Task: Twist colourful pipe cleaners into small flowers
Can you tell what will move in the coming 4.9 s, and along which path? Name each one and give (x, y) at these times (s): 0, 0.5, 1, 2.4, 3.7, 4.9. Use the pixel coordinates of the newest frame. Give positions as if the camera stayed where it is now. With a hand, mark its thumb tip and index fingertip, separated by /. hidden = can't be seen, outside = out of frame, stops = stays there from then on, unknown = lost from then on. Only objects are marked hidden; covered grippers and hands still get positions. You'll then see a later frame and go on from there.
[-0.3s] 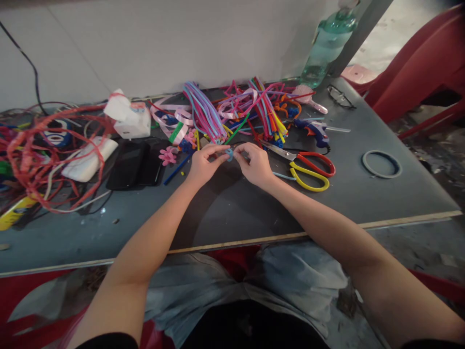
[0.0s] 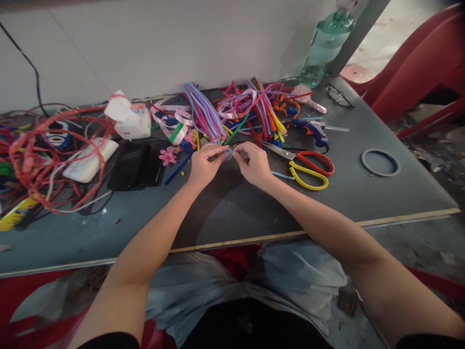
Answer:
left hand: (230, 153)/(230, 148) (230, 152)/(230, 149) (226, 148)/(226, 157) (229, 157)/(228, 149) stops

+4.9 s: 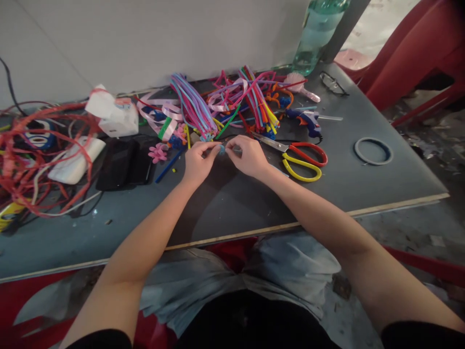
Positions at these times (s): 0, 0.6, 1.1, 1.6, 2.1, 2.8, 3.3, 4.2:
left hand: (221, 145)/(221, 145) (216, 150)/(220, 145) (218, 150)/(215, 156) (223, 147)/(221, 148) (220, 144)/(218, 153) (224, 147)/(221, 148) (225, 143)/(222, 148) (204, 136)/(216, 144)
right hand: (228, 150)/(225, 152) (227, 151)/(223, 153) (225, 152)/(222, 153) (226, 148)/(224, 150) (229, 144)/(226, 145) (219, 145)/(218, 149) (218, 146)/(219, 151) (216, 155)/(220, 159)

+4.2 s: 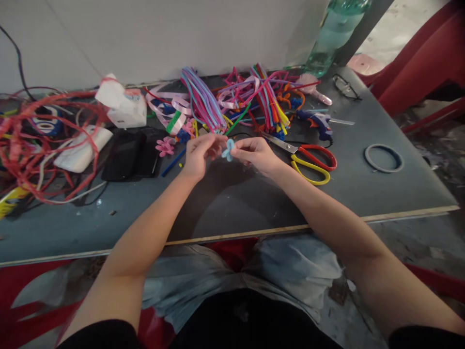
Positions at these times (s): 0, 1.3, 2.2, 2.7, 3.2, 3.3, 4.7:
light blue pipe cleaner: (229, 150) (232, 149) (231, 150) (233, 137) (228, 143) (227, 144) (226, 139)
left hand: (215, 131)/(225, 140) (230, 145)/(224, 156) (229, 147)/(226, 152) (230, 139)/(227, 132) (230, 139)/(221, 154) (229, 139)/(222, 152) (225, 134)/(222, 144)
right hand: (226, 151)/(228, 156) (236, 149)/(231, 150) (237, 149)/(234, 151) (230, 132)/(234, 145) (227, 140)/(230, 149) (226, 140)/(229, 149) (244, 132)/(234, 129)

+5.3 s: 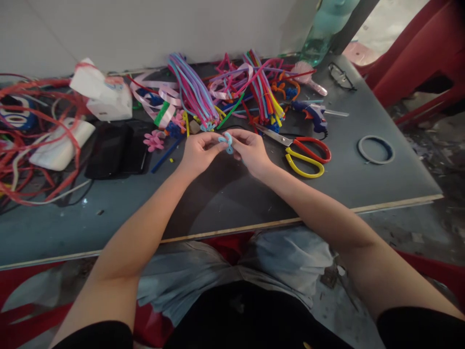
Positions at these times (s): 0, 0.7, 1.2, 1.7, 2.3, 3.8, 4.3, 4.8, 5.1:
left hand: (234, 145)/(225, 143) (230, 138)/(217, 136) (228, 145)/(217, 139) (228, 144)/(217, 140) (231, 146)/(217, 143) (220, 145)/(227, 141) (221, 144)/(219, 149) (212, 139)/(220, 139) (223, 143)/(219, 148)
right hand: (219, 131)/(219, 139) (220, 137)/(222, 142) (224, 144)/(220, 138) (225, 143)/(224, 145) (222, 145)/(223, 149) (221, 147)/(230, 154) (227, 145)/(224, 147) (224, 147)/(223, 152) (217, 146)/(224, 153)

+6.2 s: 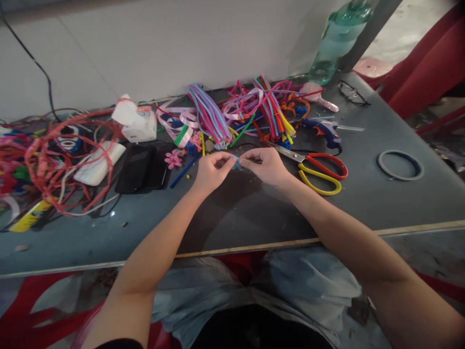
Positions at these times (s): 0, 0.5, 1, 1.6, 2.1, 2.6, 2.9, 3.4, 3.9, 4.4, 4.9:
left hand: (238, 159)/(236, 161) (239, 155)/(233, 159) (249, 170)/(236, 162) (240, 159)/(218, 154) (241, 162)/(227, 160) (239, 159)/(222, 156) (239, 160)/(230, 155) (232, 161)/(239, 160) (233, 167)/(235, 170) (232, 152)/(235, 155) (235, 163)/(237, 165)
right hand: (235, 160)/(236, 165) (246, 153)/(242, 155) (231, 158)/(235, 159) (238, 157)/(235, 163) (236, 163)/(235, 166) (234, 161)/(233, 144) (232, 158)/(232, 148) (236, 162)/(230, 152) (241, 168)/(232, 147) (238, 163)/(234, 149) (237, 168)/(231, 153)

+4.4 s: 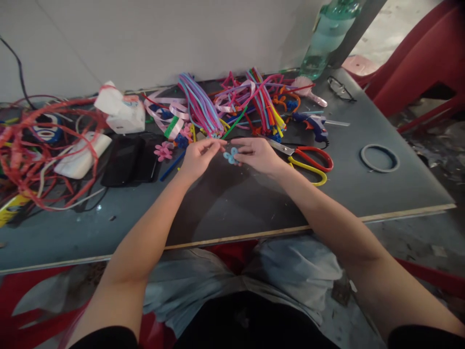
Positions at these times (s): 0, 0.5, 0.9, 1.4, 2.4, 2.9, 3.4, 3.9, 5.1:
light blue pipe cleaner: (231, 155) (233, 156) (230, 154) (229, 150) (228, 146) (226, 153) (226, 143) (225, 151) (226, 145)
left hand: (223, 145)/(226, 148) (226, 155)/(228, 157) (230, 156)/(225, 162) (230, 154)/(226, 153) (231, 149)/(225, 149) (229, 146)/(220, 156) (227, 142)/(224, 150) (230, 148)/(222, 155) (231, 149)/(227, 148)
right hand: (230, 156)/(226, 142) (228, 160)/(223, 145) (237, 156)/(221, 144) (235, 151)/(226, 141) (224, 149)/(229, 142) (223, 151)/(225, 154) (224, 152)/(225, 147) (224, 162)/(226, 158) (228, 153)/(227, 152)

